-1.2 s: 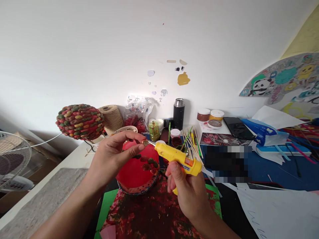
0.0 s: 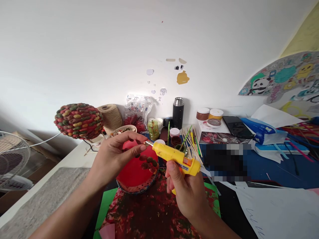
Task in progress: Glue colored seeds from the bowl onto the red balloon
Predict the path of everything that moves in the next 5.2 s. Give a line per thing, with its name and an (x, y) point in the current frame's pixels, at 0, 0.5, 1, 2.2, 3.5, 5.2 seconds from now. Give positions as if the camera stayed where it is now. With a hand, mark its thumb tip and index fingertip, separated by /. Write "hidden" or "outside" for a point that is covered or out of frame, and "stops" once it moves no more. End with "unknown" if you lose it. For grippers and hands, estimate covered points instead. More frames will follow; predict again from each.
yellow hot glue gun: (174, 156) (173, 156) (174, 155) (174, 154) (174, 154) (181, 148)
small painted seed shell: (146, 143) (145, 143) (145, 143) (144, 141) (143, 140) (93, 151)
left hand: (149, 144)/(145, 141) (149, 143)/(146, 141) (148, 143)/(145, 140) (144, 142)/(142, 139) (143, 140)/(139, 138) (100, 156)/(99, 152)
right hand: (169, 158)/(166, 181) (166, 160)/(165, 182) (169, 157)/(167, 181) (168, 156)/(167, 177) (168, 154)/(169, 177) (177, 144)/(170, 160)

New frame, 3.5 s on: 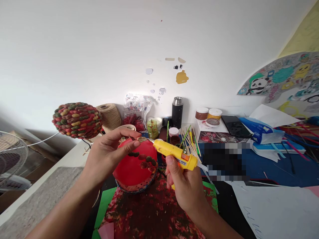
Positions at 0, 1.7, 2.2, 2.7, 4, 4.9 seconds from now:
yellow hot glue gun: (173, 153) (180, 147) (177, 148) (175, 148) (170, 152) (167, 154)
small painted seed shell: (142, 139) (92, 150) hidden hidden hidden hidden
left hand: (142, 139)/(138, 137) (98, 155)/(98, 150) (117, 170)/(124, 171) (126, 169)/(136, 168) (126, 165)/(136, 165) (131, 167)/(137, 167)
right hand: (167, 153)/(167, 176) (175, 143)/(168, 159) (170, 146)/(165, 158) (167, 147)/(164, 161) (160, 154)/(157, 159) (158, 157)/(158, 169)

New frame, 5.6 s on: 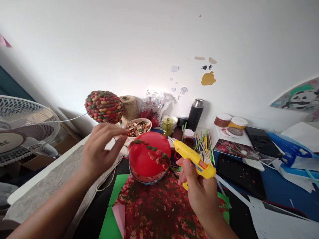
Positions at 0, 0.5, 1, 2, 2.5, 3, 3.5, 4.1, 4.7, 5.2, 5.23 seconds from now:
yellow hot glue gun: (192, 157) (191, 159) (188, 159) (190, 162) (190, 161) (189, 161) (196, 160) (199, 156) (207, 156) (200, 157) (200, 158)
small orange painted seed shell: hidden hidden hidden hidden hidden (137, 127) (174, 162) (185, 168) (169, 144) (167, 136) (167, 137)
left hand: (126, 135)/(130, 134) (139, 130)/(142, 132) (140, 130)/(140, 131) (136, 124)/(135, 122) (140, 128)/(139, 131) (139, 125)/(135, 126) (172, 159)/(167, 160) (190, 168)/(184, 164) (173, 147)/(168, 139) (170, 139)/(166, 133) (169, 138)/(166, 133)
right hand: (182, 159)/(175, 167) (181, 159)/(175, 166) (178, 161)/(174, 169) (179, 163)/(174, 166) (177, 164)/(175, 168) (179, 163)/(172, 172) (181, 161)/(178, 170) (181, 157)/(182, 164) (204, 157)/(184, 165) (201, 158)/(186, 183) (201, 158)/(186, 183)

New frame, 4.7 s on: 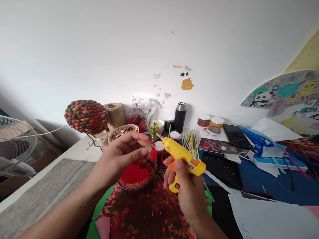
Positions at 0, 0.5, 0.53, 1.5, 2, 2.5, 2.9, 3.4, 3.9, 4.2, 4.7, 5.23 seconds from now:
yellow hot glue gun: (181, 155) (177, 156) (176, 157) (184, 152) (182, 153) (186, 149) (181, 153) (175, 157) stops
small orange painted seed shell: (148, 147) (146, 140) (146, 141) (161, 173) (162, 178) (164, 235) (139, 136) (145, 141) (147, 143) stops
left hand: (150, 150)/(148, 142) (148, 142)/(146, 137) (147, 142)/(146, 137) (163, 176)/(165, 175) (163, 179)/(164, 178) (165, 227)/(169, 229) (142, 137)/(138, 132) (147, 142)/(144, 138) (150, 144)/(146, 139) stops
right hand: (176, 156)/(164, 166) (174, 156)/(166, 183) (174, 157)/(166, 183) (183, 149)/(163, 153) (182, 151)/(161, 154) (189, 145)/(167, 155) (181, 153)/(163, 165) (172, 157)/(159, 175) (169, 159)/(160, 179) (169, 158)/(163, 178) (170, 157)/(163, 180) (168, 158)/(163, 181)

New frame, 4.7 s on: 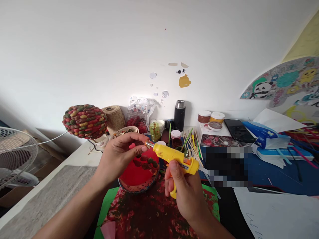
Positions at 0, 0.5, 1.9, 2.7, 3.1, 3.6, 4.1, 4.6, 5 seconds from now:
small orange painted seed shell: (148, 144) (147, 145) (144, 142) (143, 141) stops
left hand: (151, 145)/(147, 141) (150, 145)/(147, 142) (148, 143)/(144, 139) (144, 141)/(141, 137) stops

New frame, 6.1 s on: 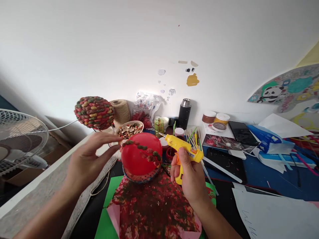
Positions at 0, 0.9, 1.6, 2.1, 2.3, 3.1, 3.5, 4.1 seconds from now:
yellow hot glue gun: (183, 147) (181, 148) (179, 149) (177, 149) (177, 149) (176, 150) stops
left hand: (122, 145)/(122, 140) (130, 151)/(137, 151) (132, 152)/(138, 151) stops
right hand: (181, 144)/(172, 165) (177, 146)/(172, 169) (176, 146)/(169, 166) (174, 148)/(167, 166) (173, 148)/(166, 166) (172, 148)/(164, 166) (171, 149)/(163, 167) (170, 150)/(161, 167)

